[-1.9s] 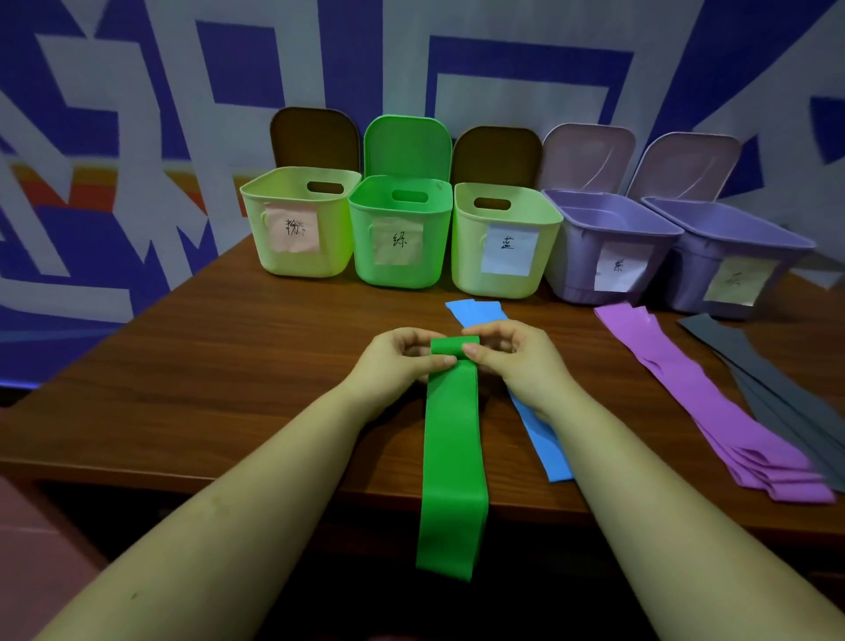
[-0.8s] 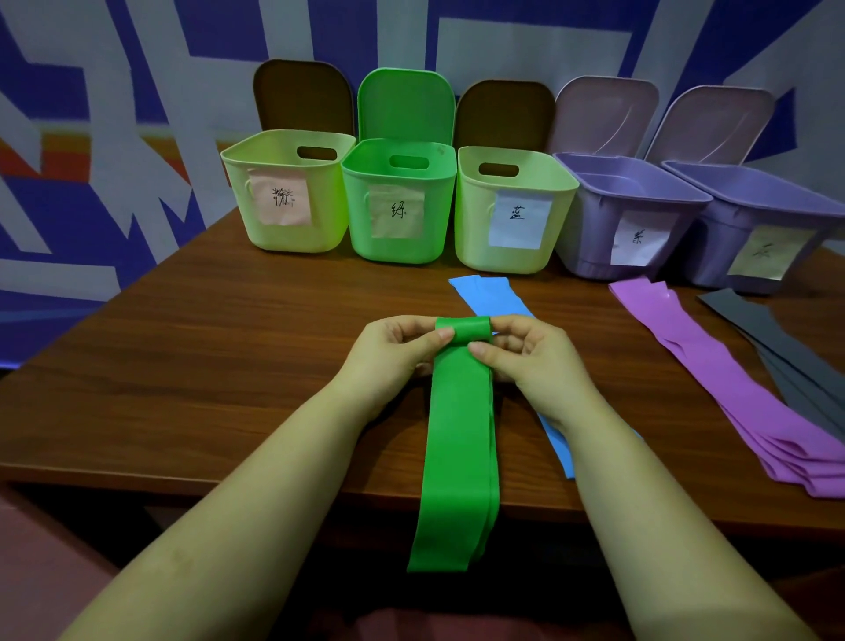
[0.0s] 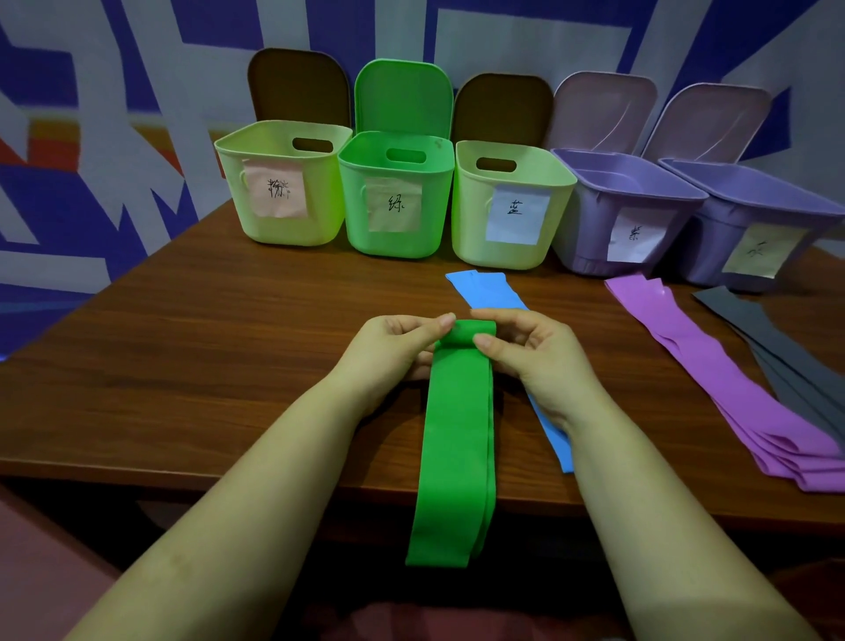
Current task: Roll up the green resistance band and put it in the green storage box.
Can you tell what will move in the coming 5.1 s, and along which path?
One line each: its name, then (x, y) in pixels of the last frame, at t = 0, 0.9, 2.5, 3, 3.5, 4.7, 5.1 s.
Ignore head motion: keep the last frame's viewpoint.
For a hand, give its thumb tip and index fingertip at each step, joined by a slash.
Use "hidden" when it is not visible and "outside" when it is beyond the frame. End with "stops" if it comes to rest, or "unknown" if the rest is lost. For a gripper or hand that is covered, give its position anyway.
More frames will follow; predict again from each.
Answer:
green resistance bands: (456, 439) (455, 440) (483, 494) (481, 489) (481, 484) (474, 476) (473, 469)
left hand: (454, 320)/(466, 330) (451, 327)/(460, 340) (456, 457)/(471, 439) unknown
right hand: (473, 341)/(470, 312) (469, 341)/(462, 316) (526, 468)/(494, 421) unknown

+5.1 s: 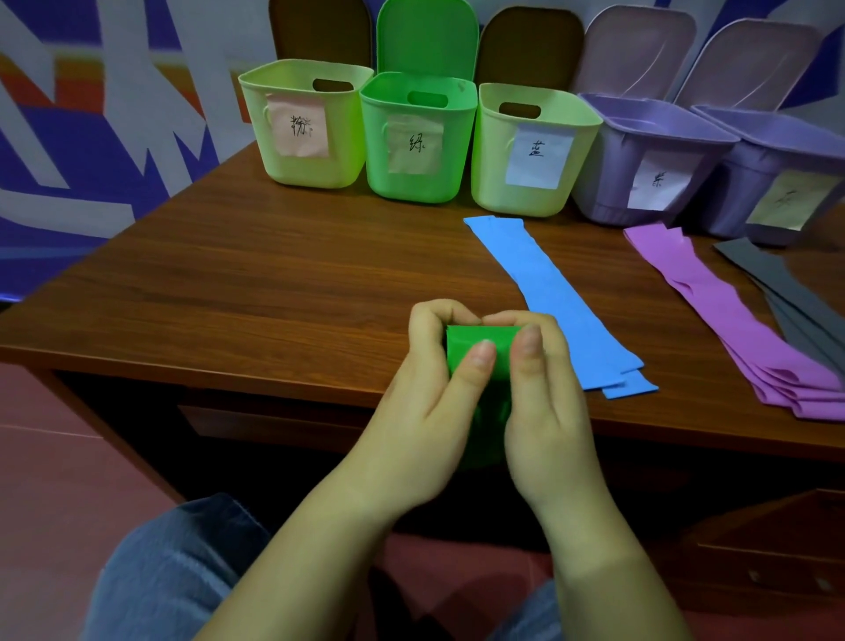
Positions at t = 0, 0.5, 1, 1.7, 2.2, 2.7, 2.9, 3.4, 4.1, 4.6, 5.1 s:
green resistance bands: (486, 359) (485, 359) (487, 363) (492, 374) (479, 361) (498, 359) (488, 362) (494, 358) (506, 358) (556, 318) (515, 207)
left hand: (493, 343)/(485, 333) (495, 351)/(485, 336) (487, 342)/(481, 332) (493, 352)/(492, 340) (486, 359)/(487, 325) (488, 342)/(491, 330) (480, 338)/(486, 328) (492, 324)/(492, 327) (502, 334)/(509, 307) (574, 255)/(543, 273) (569, 193)/(526, 175)
right hand: (528, 322)/(483, 323) (535, 326)/(491, 325) (523, 334)/(481, 333) (511, 350)/(477, 347) (511, 343)/(490, 338) (516, 335)/(494, 315) (499, 339)/(482, 321) (502, 341)/(484, 329) (550, 336)/(511, 279) (588, 290)/(547, 281) (542, 158)/(512, 189)

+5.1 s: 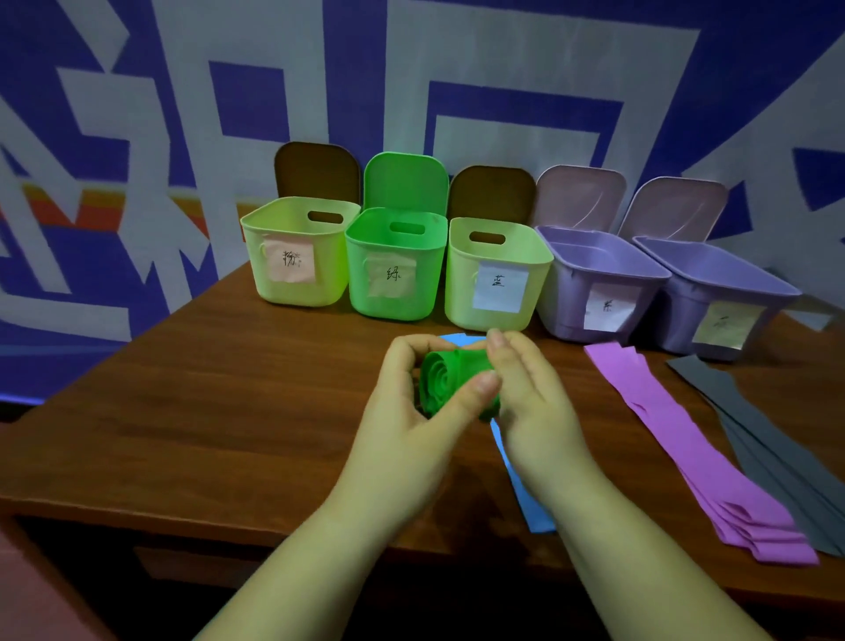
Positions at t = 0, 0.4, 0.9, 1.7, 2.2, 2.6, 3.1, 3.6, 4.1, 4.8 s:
green resistance bands: (456, 381) (457, 244) (472, 137) (434, 100) (408, 163) (419, 222) (423, 254) stops
left hand: (491, 387)/(464, 353) (475, 271)/(447, 232) (483, 140)/(494, 127) (444, 128)/(455, 117) (412, 184)/(422, 170) (425, 237)/(423, 225) (419, 266)/(421, 257) (428, 257)/(415, 243) (420, 257)/(412, 267) (416, 255)/(416, 256)
right hand: (480, 333)/(455, 359) (456, 249)/(445, 263) (455, 186)/(462, 174) (418, 131)/(430, 134) (427, 181)/(426, 186) (436, 230)/(433, 207) (435, 234)/(432, 209) (435, 235)/(431, 214) stops

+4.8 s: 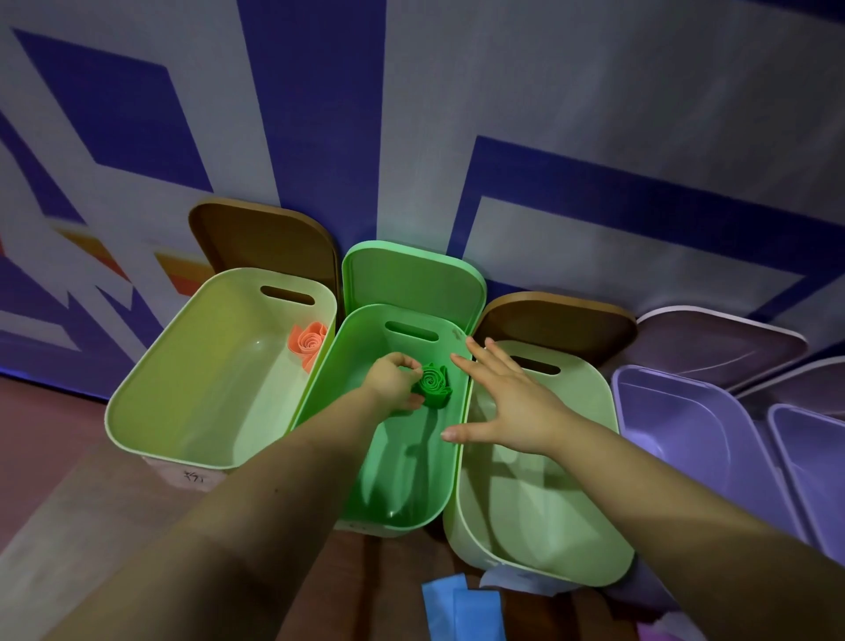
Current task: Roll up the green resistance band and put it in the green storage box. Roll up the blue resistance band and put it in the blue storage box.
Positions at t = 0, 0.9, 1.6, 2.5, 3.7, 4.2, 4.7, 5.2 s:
green resistance bands: (433, 385) (434, 388) (430, 391) (452, 500) hidden hidden hidden hidden
bunch of blue resistance bands: (461, 611) (461, 611) (461, 611) (461, 611) outside outside outside outside
left hand: (419, 374)/(420, 371) (431, 380)/(420, 372) (419, 372)/(409, 372) outside outside/(465, 626) outside outside outside
right hand: (441, 436)/(448, 349) (440, 435)/(448, 350) (441, 439)/(454, 339) outside outside outside outside outside

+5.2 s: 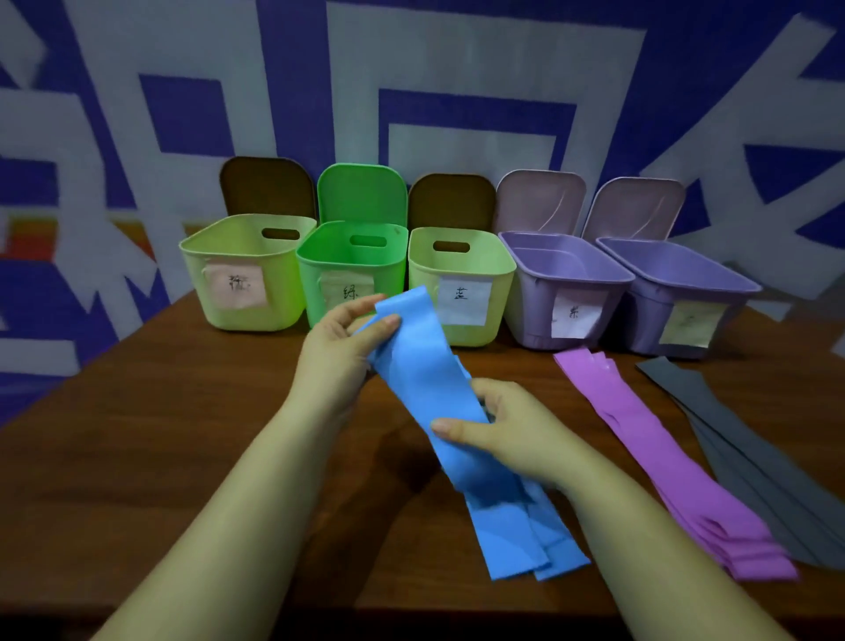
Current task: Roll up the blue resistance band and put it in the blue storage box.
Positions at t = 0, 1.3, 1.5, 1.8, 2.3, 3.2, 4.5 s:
bunch of blue resistance bands: (452, 416) outside outside outside outside outside outside
left hand: (398, 319)/(391, 298) outside/(448, 627) outside/(416, 617) outside/(424, 625) outside (397, 621)/(408, 632) (402, 591)/(406, 600)
right hand: (430, 424)/(433, 413) (466, 631)/outside outside outside outside/(433, 629) outside/(421, 607) outside/(414, 609)

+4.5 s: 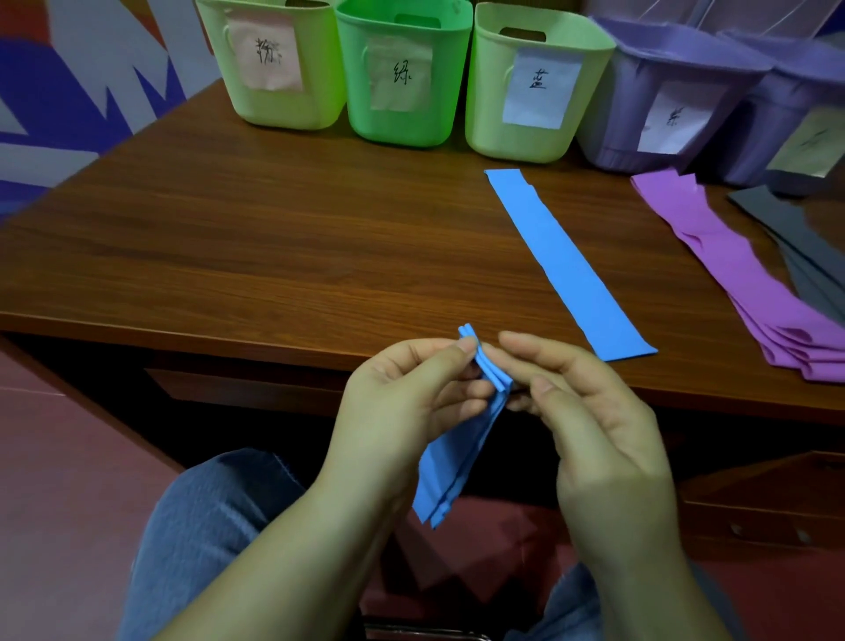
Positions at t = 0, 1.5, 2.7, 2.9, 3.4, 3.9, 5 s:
bunch of blue resistance bands: (465, 430) (471, 373) (471, 521) (472, 477) (487, 465) (497, 438) (480, 450)
single blue resistance band: (565, 264) (566, 283) (524, 391) (516, 387) hidden hidden hidden
left hand: (474, 341)/(478, 349) (478, 273)/(478, 273) (518, 374)/(516, 382) (512, 368)/(511, 374) (520, 352)/(523, 358) (525, 340)/(528, 338) (516, 326)/(514, 331)
right hand: (531, 382)/(495, 344) (509, 166)/(509, 156) (526, 379)/(504, 350) (519, 375)/(510, 348) (524, 365)/(512, 337) (528, 355)/(511, 317) (575, 388)/(503, 329)

